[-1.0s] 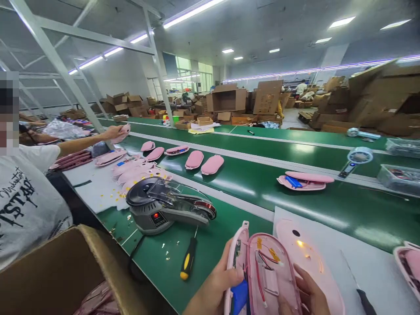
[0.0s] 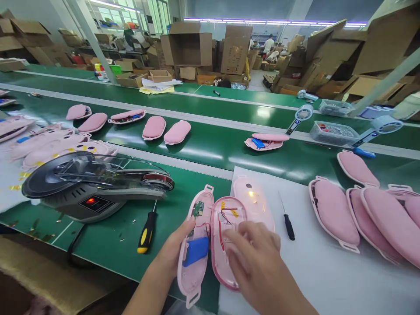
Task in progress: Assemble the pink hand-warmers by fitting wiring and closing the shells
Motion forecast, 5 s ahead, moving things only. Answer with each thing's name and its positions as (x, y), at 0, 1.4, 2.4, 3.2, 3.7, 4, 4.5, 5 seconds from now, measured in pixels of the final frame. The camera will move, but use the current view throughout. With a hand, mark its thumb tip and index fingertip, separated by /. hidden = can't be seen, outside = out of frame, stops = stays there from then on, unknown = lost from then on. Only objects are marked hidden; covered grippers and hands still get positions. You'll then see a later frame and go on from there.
pink hand-warmer: (213, 244) (218, 239) (221, 241) (215, 246) (215, 246) (214, 245) (214, 241) (218, 240)
left hand: (199, 215)/(218, 214) (204, 227)/(210, 199) (210, 218)/(214, 201) (204, 226)/(213, 201) (206, 232)/(211, 200) (211, 232)/(214, 198) (212, 231)/(218, 198) (210, 227)/(218, 200)
right hand: (237, 243)/(225, 234) (215, 222)/(214, 228) (243, 222)/(229, 218) (216, 222)/(215, 234) (217, 224)/(218, 233) (220, 220)/(223, 235) (221, 222)/(216, 236) (229, 225)/(222, 223)

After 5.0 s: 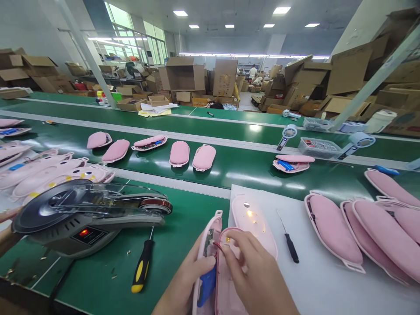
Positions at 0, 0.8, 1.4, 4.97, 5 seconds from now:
pink hand-warmer: (220, 270) (200, 278) (193, 289) outside outside
left hand: (212, 255)/(218, 224) (187, 249)/(191, 223) (192, 250)/(203, 235) (230, 245)/(247, 261) (230, 245)/(247, 261)
right hand: (231, 251)/(224, 249) (217, 275)/(218, 248) (213, 284)/(216, 252) (231, 299)/(226, 260) (233, 290)/(230, 251)

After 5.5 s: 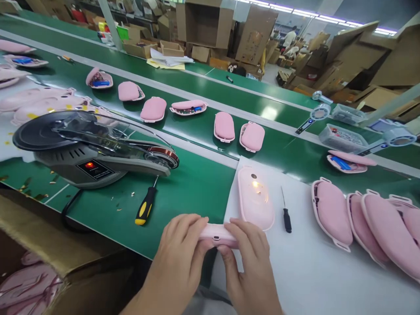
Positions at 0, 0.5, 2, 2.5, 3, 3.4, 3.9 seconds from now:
pink hand-warmer: (214, 235) (206, 245) (340, 133) stops
pink hand-warmer: (224, 127) (224, 127) (233, 130) (231, 132) (213, 216) (213, 224) (217, 227)
left hand: (206, 240)/(210, 224) (202, 228)/(211, 224) unknown
right hand: (230, 242)/(227, 227) (229, 231)/(222, 224) (232, 128)/(238, 124) (225, 137)/(231, 132) (215, 238)/(217, 201) (240, 229)/(228, 208) (224, 220)/(212, 222)

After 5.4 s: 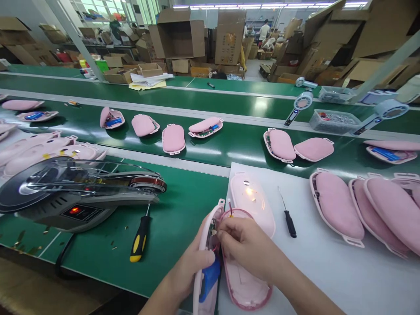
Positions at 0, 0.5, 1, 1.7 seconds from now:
left hand: (211, 254)/(220, 215) (195, 234)/(221, 235) (205, 251)/(220, 225) (210, 257)/(222, 212)
right hand: (225, 235)/(226, 247) (230, 213)/(224, 215) (226, 243)/(237, 262) (225, 242)/(230, 251)

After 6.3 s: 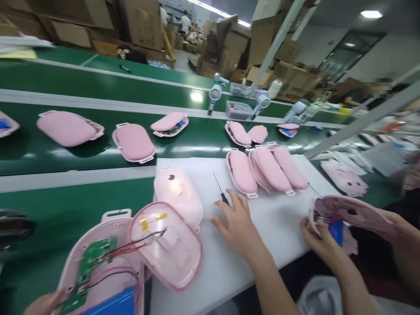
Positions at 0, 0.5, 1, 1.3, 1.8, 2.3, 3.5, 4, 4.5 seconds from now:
pink hand-warmer: hidden (120, 297) outside outside outside outside (103, 306) outside outside
small black screwdriver: (223, 196) (234, 197) stops
right hand: (215, 214)/(214, 205) (164, 290)/(170, 272) unknown

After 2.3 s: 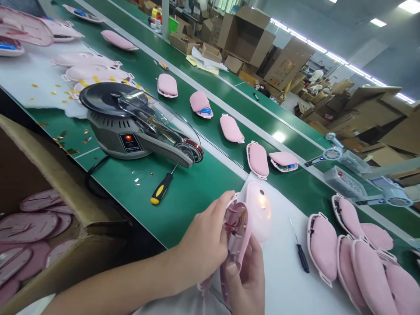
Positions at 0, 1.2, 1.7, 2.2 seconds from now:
pink hand-warmer: (228, 243) (260, 227) (259, 246) (253, 252)
left hand: (218, 226)/(233, 194) (269, 246)/(265, 205) (275, 205)/(281, 234) (284, 196)/(284, 238)

